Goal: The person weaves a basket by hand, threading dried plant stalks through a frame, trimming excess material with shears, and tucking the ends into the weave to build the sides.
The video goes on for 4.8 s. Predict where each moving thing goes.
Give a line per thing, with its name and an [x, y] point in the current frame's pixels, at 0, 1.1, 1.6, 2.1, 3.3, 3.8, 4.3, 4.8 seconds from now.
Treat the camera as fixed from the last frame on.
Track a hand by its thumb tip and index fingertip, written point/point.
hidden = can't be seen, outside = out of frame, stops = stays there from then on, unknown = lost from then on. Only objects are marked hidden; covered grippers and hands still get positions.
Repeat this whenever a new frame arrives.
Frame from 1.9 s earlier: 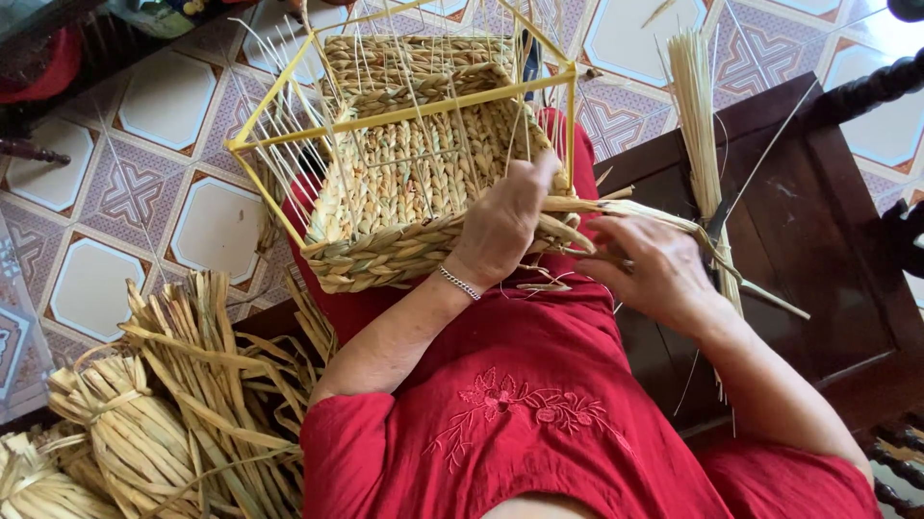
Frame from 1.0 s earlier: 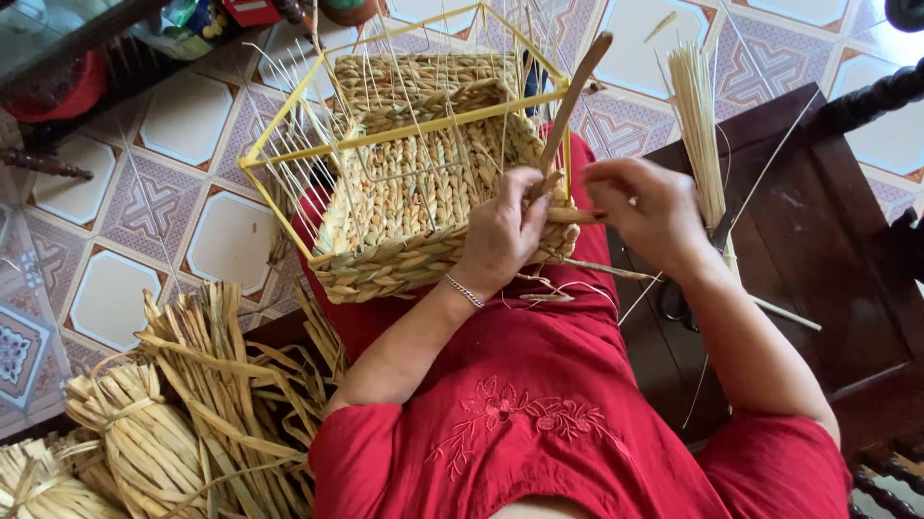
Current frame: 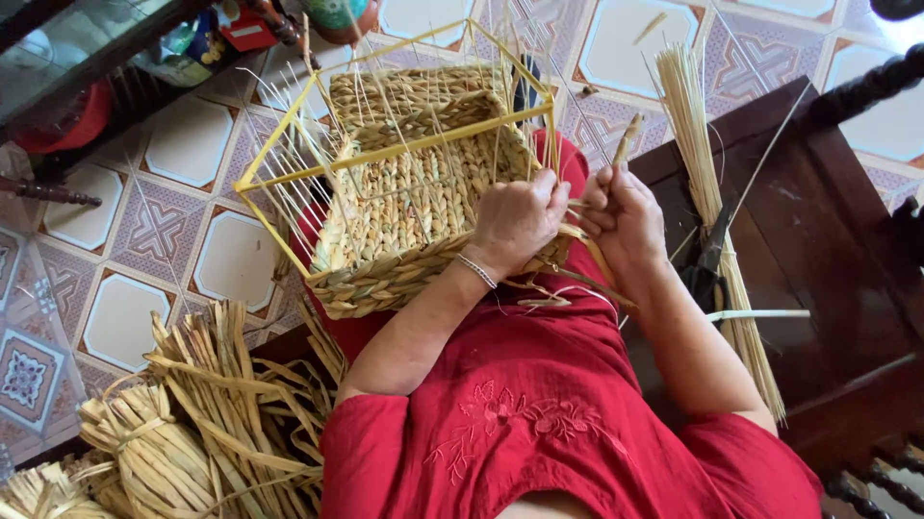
long golden stalk with pale green tip: [736, 313] [674, 297] [643, 118] [592, 94] [506, 146] [467, 268] [317, 295] [536, 212]
left hand: [566, 183]/[550, 194] [544, 230]/[546, 209] [536, 246]/[540, 227] [525, 258]/[545, 233] [529, 207]/[523, 170] [420, 298]/[443, 307] [365, 304]/[390, 285] [530, 190]/[518, 180]
right hand: [620, 168]/[605, 180] [568, 267]/[572, 267] [568, 197]/[572, 189] [557, 185]/[568, 166] [549, 189]/[545, 192] [550, 168]/[558, 155] [557, 215]/[534, 191] [556, 210]/[544, 195]

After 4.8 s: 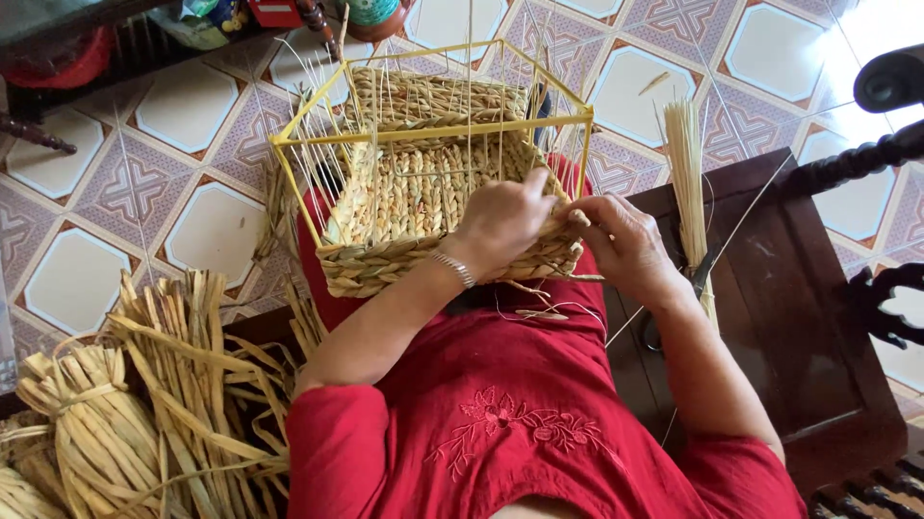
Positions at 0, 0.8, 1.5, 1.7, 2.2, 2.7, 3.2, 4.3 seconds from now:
long golden stalk with pale green tip: [556, 223] [509, 267] [513, 274] [483, 286] [481, 279] [487, 285] [515, 270] [413, 287]
long olive-green dried stalk: hidden hidden hidden hidden [158, 331] [273, 229] [473, 252] [575, 227]
left hand: [551, 203]/[541, 192] [501, 232]/[490, 223] [445, 259]/[435, 249] [273, 275]/[262, 272] [190, 321]/[176, 331] [281, 269]/[282, 255] [457, 263]/[476, 235] [562, 235]/[563, 219]
right hand: [578, 224]/[571, 207] [549, 221]/[548, 213] [583, 215]/[568, 214] [590, 209]/[577, 206] [608, 206]/[593, 198] [601, 209]/[588, 203] [575, 222]/[578, 192] [576, 243]/[581, 236]

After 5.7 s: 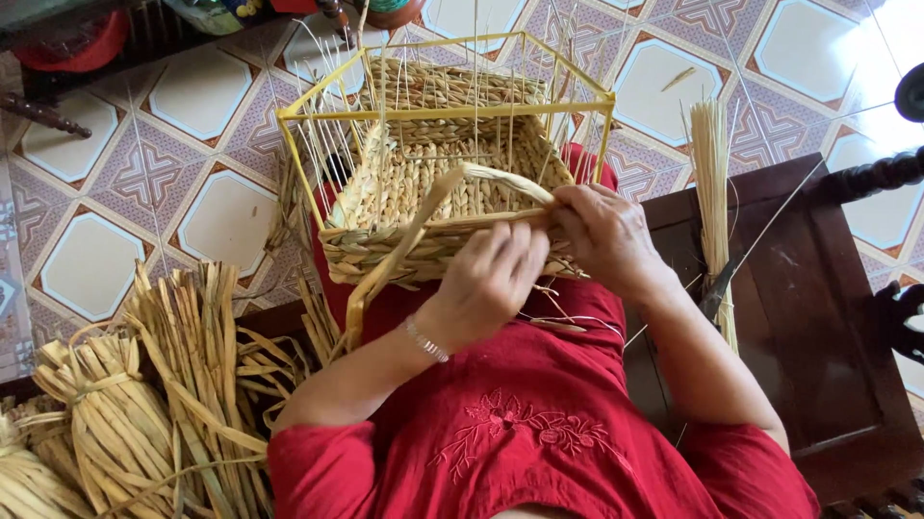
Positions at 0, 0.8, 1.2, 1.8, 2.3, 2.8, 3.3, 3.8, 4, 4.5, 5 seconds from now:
long golden stalk with pale green tip: [433, 202] [535, 250] [454, 304] [455, 298] [451, 239] [396, 202] [413, 211] [465, 221] [460, 234] [407, 243] [400, 248]
long olive-green dried stalk: [462, 223] [447, 186] [451, 191] [408, 236] [283, 271] [371, 249] [355, 306] [463, 285] [469, 281] [474, 267] [377, 234]
left hand: [536, 248]/[538, 225] [514, 257]/[521, 229] [412, 206]/[409, 199] [402, 260]/[380, 237] [418, 240]/[412, 229] [503, 238]/[500, 223] [498, 230]/[511, 224] [456, 224]/[445, 193] [438, 240]/[430, 219] [455, 299]/[438, 264] [358, 251]/[338, 248]
right hand: [558, 211]/[557, 200] [541, 206]/[539, 201] [540, 208]/[540, 211] [538, 189]/[560, 157] [531, 240]/[515, 210] [534, 211]/[536, 200] [533, 211]/[535, 199] [512, 236]/[511, 224] [514, 208]/[522, 212] [513, 194]/[522, 175] [499, 229]/[491, 210]

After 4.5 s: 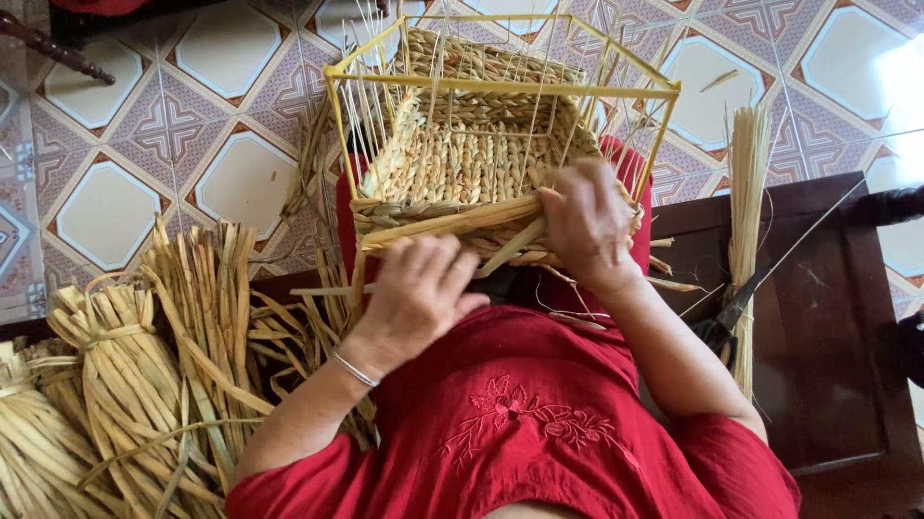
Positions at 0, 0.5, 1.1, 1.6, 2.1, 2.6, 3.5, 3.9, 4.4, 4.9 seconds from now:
long golden stalk with pale green tip: [433, 226] [426, 231] [381, 274] [486, 260] [483, 258] [419, 244] [445, 173] [393, 213] [579, 170] [568, 239]
long olive-green dried stalk: [498, 257] [397, 214] [322, 190] [341, 231] [334, 264] [226, 295] [423, 268] [433, 242] [448, 207] [416, 277]
left hand: [475, 287]/[462, 251] [390, 228]/[373, 222] [521, 196]/[516, 192] [492, 231]/[480, 201] [448, 241]/[453, 225] [409, 237]/[398, 229] [504, 187]/[509, 164] [482, 182]/[486, 165] [496, 210]/[486, 180] [445, 238]/[439, 225]
right hand: [546, 187]/[558, 168] [528, 221]/[523, 201] [549, 208]/[548, 192] [533, 220]/[519, 201] [527, 185]/[540, 170] [504, 232]/[502, 207] [510, 205]/[515, 202] [510, 200]/[537, 161] [543, 176]/[542, 160] [516, 204]/[527, 163]

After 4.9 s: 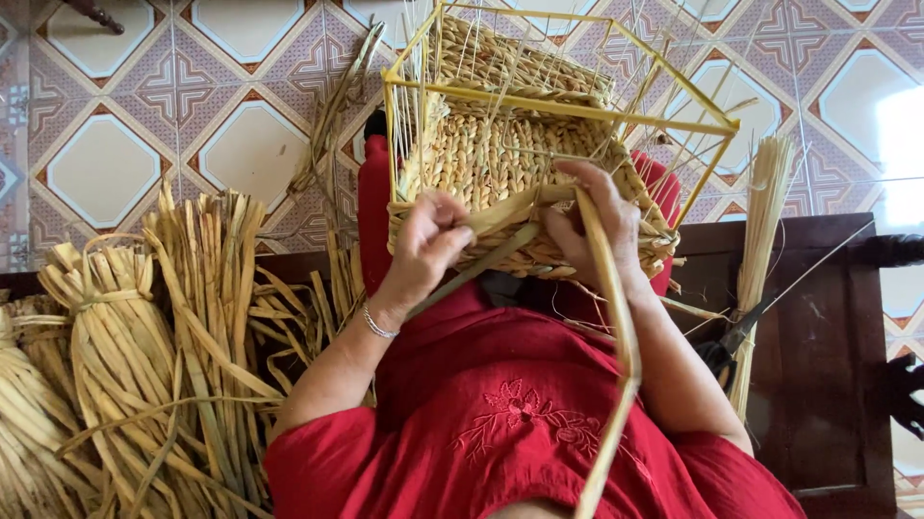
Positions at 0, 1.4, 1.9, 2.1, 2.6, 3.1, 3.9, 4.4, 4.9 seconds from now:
woven basket with yellow wire frame: [527, 166] [550, 154] [574, 170] [582, 165] [600, 152] [591, 159] [589, 164] [586, 160] [550, 159]
long golden stalk with pale green tip: [599, 245] [492, 217] [458, 246] [435, 244] [438, 223] [409, 237] [553, 238] [482, 292] [470, 296]
long olive-green dried stalk: [469, 274] [552, 270] [552, 270] [552, 270] [545, 260] [451, 115] [441, 208] [482, 223] [404, 242]
left hand: [471, 230]/[466, 217] [438, 231]/[430, 222] [409, 253]/[390, 242] [331, 232]/[368, 245] [489, 304]/[487, 275] [530, 233]/[537, 222] [561, 263]/[567, 229] [478, 229]/[464, 223] [296, 226]/[296, 231]
right hand: [549, 204]/[567, 164] [699, 190]/[699, 185] [721, 207]/[740, 200] [726, 210]/[750, 202] [590, 215]/[583, 182] [575, 206]/[574, 193] [557, 205]/[556, 195] [566, 196]/[569, 196] [590, 203]/[582, 197]

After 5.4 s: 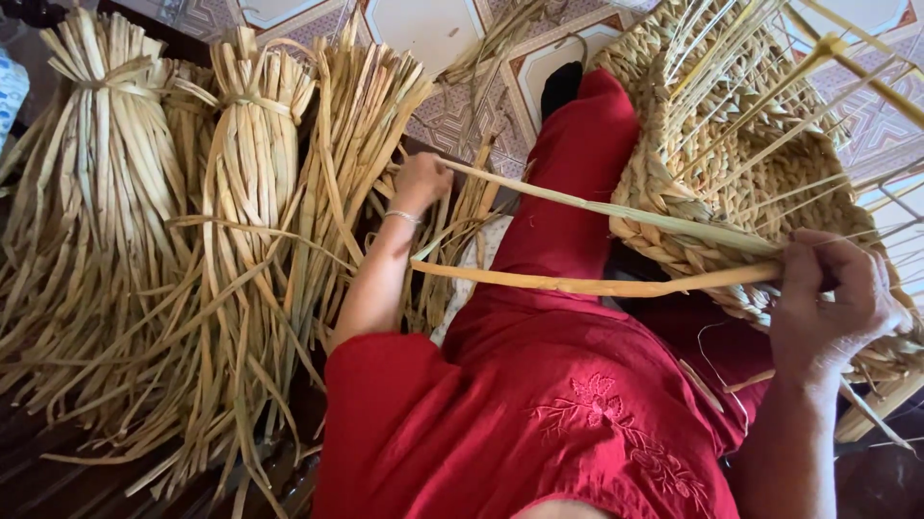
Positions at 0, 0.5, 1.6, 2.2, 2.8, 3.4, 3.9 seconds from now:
woven basket with yellow wire frame: [780, 195] [830, 218] [859, 236] [864, 236] [861, 237] [863, 241] [857, 235]
long golden stalk with pale green tip: [592, 287] [585, 291] [727, 289] [657, 187] [657, 230] [687, 226] [594, 189]
long olive-green dried stalk: [606, 211] [666, 229] [720, 258] [758, 265] [771, 290] [783, 311] [775, 293]
long tan dried stalk: [426, 180] [535, 84] [535, 229] [540, 198] [526, 249] [632, 306] [677, 289]
left hand: [448, 173]/[438, 171] [523, 102]/[522, 77] [671, 311]/[688, 278] [764, 307]/[789, 295] [744, 267]/[754, 255] [642, 205]/[663, 197] [643, 295]/[655, 241]
right hand: [805, 267]/[802, 260] [798, 261]/[814, 260] [793, 258]/[825, 241] [780, 271]/[793, 254] [791, 263]/[806, 253] [768, 250]/[776, 254] [769, 232]/[782, 218]

